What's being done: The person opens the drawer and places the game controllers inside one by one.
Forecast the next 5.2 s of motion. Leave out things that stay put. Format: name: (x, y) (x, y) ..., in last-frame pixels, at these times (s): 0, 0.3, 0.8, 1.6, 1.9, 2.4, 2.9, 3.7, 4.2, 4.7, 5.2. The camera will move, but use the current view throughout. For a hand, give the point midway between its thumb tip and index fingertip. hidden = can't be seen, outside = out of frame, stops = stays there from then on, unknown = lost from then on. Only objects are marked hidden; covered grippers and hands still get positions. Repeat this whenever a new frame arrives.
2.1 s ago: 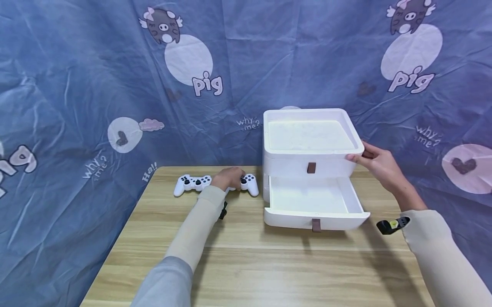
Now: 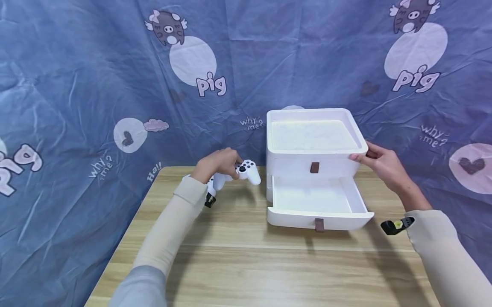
white game controller: (238, 171) (241, 170) (249, 169) (278, 173) (288, 174) (306, 179) (314, 184) (316, 190) (314, 194) stops
left hand: (242, 174) (246, 173) (254, 174) (281, 177) (291, 178) (309, 178) (321, 184) (321, 189) (321, 197) stops

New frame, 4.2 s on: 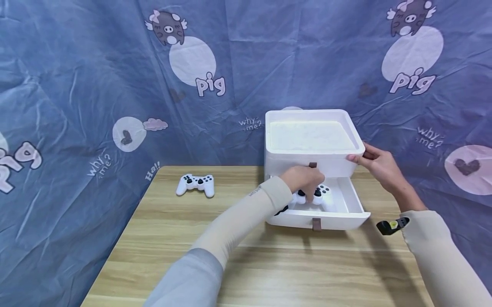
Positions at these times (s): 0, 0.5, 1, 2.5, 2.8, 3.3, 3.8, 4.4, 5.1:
white drawer with brown tab: (316, 215) (316, 215) (316, 215) (316, 215) (316, 215) (316, 215) (317, 215) (317, 212) (312, 194)
left hand: (319, 197) (319, 197) (317, 195) (315, 214) (316, 227) (322, 237) (330, 233) (331, 229) (325, 206)

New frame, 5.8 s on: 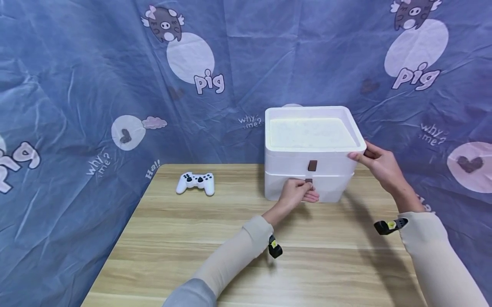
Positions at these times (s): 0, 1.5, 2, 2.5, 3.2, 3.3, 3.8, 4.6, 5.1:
white drawer with brown tab: (307, 197) (307, 197) (305, 195) (305, 195) (308, 205) (309, 207) (311, 219) (312, 224) (312, 224)
left hand: (321, 189) (313, 206) (317, 200) (317, 202) (321, 217) (322, 220) (325, 236) (325, 243) (315, 247)

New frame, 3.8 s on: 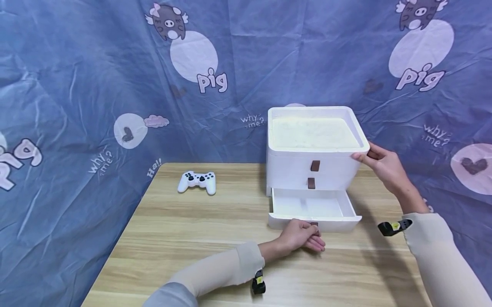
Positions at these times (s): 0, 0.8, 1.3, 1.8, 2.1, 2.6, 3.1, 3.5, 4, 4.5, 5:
left hand: (328, 237) (327, 244) (317, 247) (288, 207) (264, 188) (235, 174) (214, 173) (207, 179) (205, 183) (207, 184) (210, 185)

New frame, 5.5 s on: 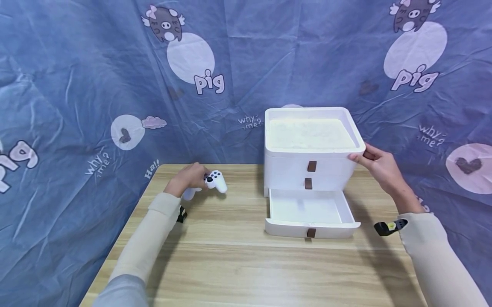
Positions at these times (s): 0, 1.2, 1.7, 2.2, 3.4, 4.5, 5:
white game controller: (205, 182) (240, 177) (262, 180) (286, 188) (307, 205) stops
left hand: (210, 186) (244, 181) (266, 185) (289, 193) (315, 208) stops

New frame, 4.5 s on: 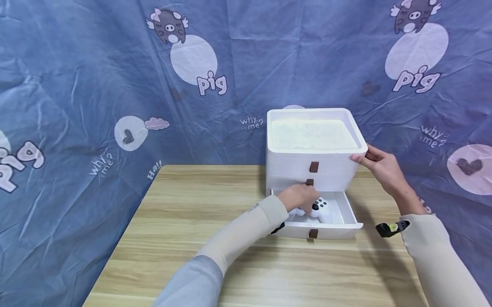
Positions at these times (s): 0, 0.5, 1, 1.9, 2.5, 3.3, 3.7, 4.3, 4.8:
white drawer with brown tab: (313, 225) (313, 225) (313, 225) (313, 225) (313, 225) (314, 226) (314, 225) (312, 221) (310, 211)
left hand: (318, 210) (319, 209) (311, 212) (315, 244) (320, 248) (328, 246) (327, 241) (326, 234) (322, 220)

